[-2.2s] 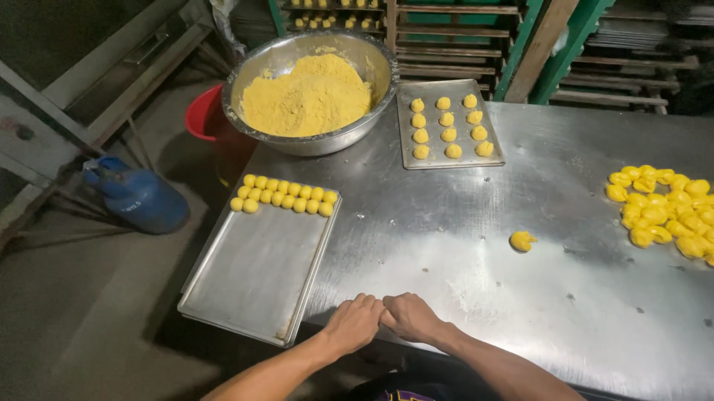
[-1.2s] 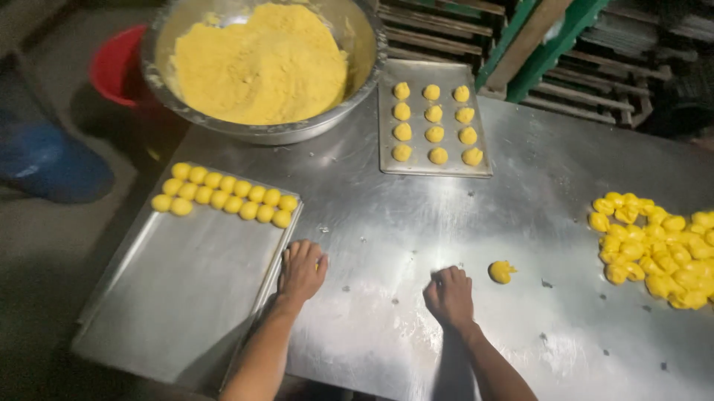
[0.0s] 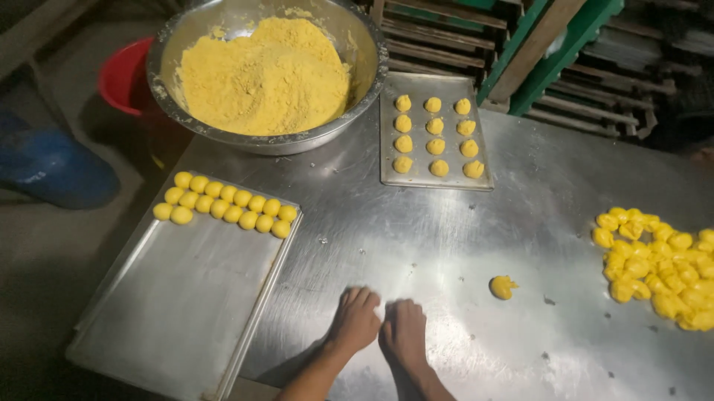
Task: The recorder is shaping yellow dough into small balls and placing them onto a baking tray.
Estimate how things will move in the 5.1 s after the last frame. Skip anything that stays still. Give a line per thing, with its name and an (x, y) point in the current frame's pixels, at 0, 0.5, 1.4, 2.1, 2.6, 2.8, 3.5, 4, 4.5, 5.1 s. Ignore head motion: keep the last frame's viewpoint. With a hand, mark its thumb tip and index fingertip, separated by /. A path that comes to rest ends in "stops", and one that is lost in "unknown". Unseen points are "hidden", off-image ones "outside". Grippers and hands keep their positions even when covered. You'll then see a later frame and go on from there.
small yellow dough ball: hidden hidden (349, 288) (328, 310) (312, 302) (247, 287) (210, 223) stops
small yellow dough ball: hidden hidden hidden hidden (403, 325) (349, 314) (236, 234) (244, 234) stops
left hand: (372, 312)/(373, 305) (341, 263)/(338, 258) (353, 284)/(352, 274) (338, 307)/(330, 298) (317, 310)/(312, 291) (259, 295)/(252, 273) (217, 241)/(214, 218) (200, 237)/(190, 210) (205, 238)/(202, 218) (204, 240)/(197, 216)
right hand: (390, 324)/(393, 309) (407, 287)/(409, 278) (387, 309)/(385, 293) (405, 337)/(409, 323) (394, 333)/(405, 314) (338, 320)/(344, 309) (225, 242)/(229, 222) (235, 242)/(242, 223) stops

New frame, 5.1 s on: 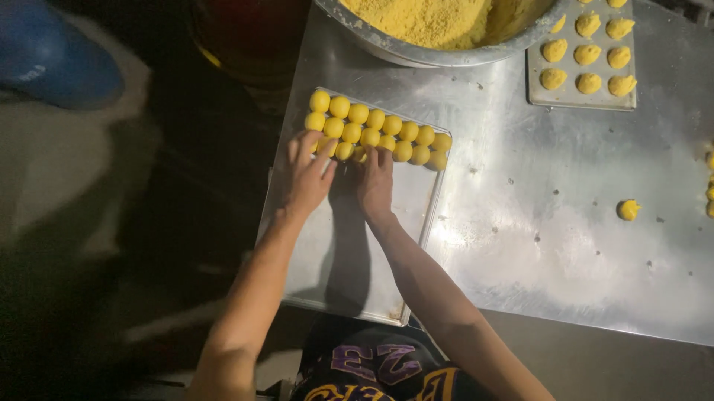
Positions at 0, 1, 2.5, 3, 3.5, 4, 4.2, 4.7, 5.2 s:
small yellow dough ball: (360, 155) (335, 144) stops
clump of yellow dough pieces: hidden hidden hidden (544, 142) (501, 143) stops
left hand: (334, 164)/(332, 137) (430, 284)/(426, 265) (489, 280)/(483, 261) (480, 286)/(476, 265) (478, 310)/(478, 290) outside outside (405, 359)/(401, 351) (465, 335)/(457, 327)
right hand: (359, 165)/(366, 145) (569, 202)/(599, 193) unknown

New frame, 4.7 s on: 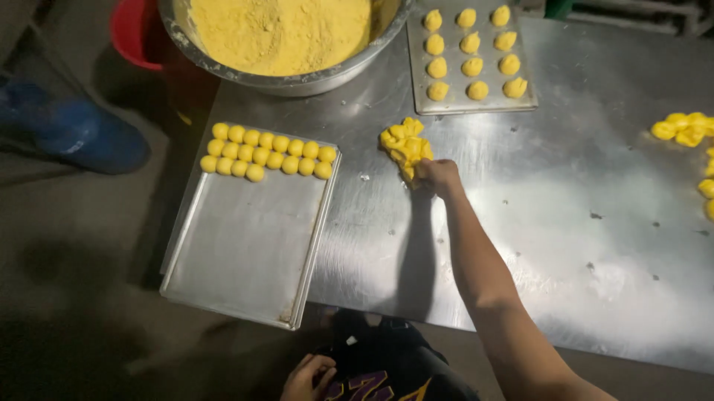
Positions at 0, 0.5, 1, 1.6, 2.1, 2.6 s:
yellow dough piece: hidden (458, 178) (456, 220) (366, 231) (370, 223) (370, 219)
yellow dough piece: hidden (461, 170) (463, 217) (455, 261) (466, 258) (475, 259)
left hand: (333, 371)/(331, 364) (375, 337)/(370, 330) (398, 307)/(391, 287) (372, 233)/(367, 222) (379, 223)/(371, 209) (375, 218)/(371, 209)
right hand: (425, 165)/(432, 167) (465, 170)/(464, 165) (470, 208)/(461, 207) (451, 257)/(454, 254) (459, 263)/(466, 260) (463, 262)/(466, 256)

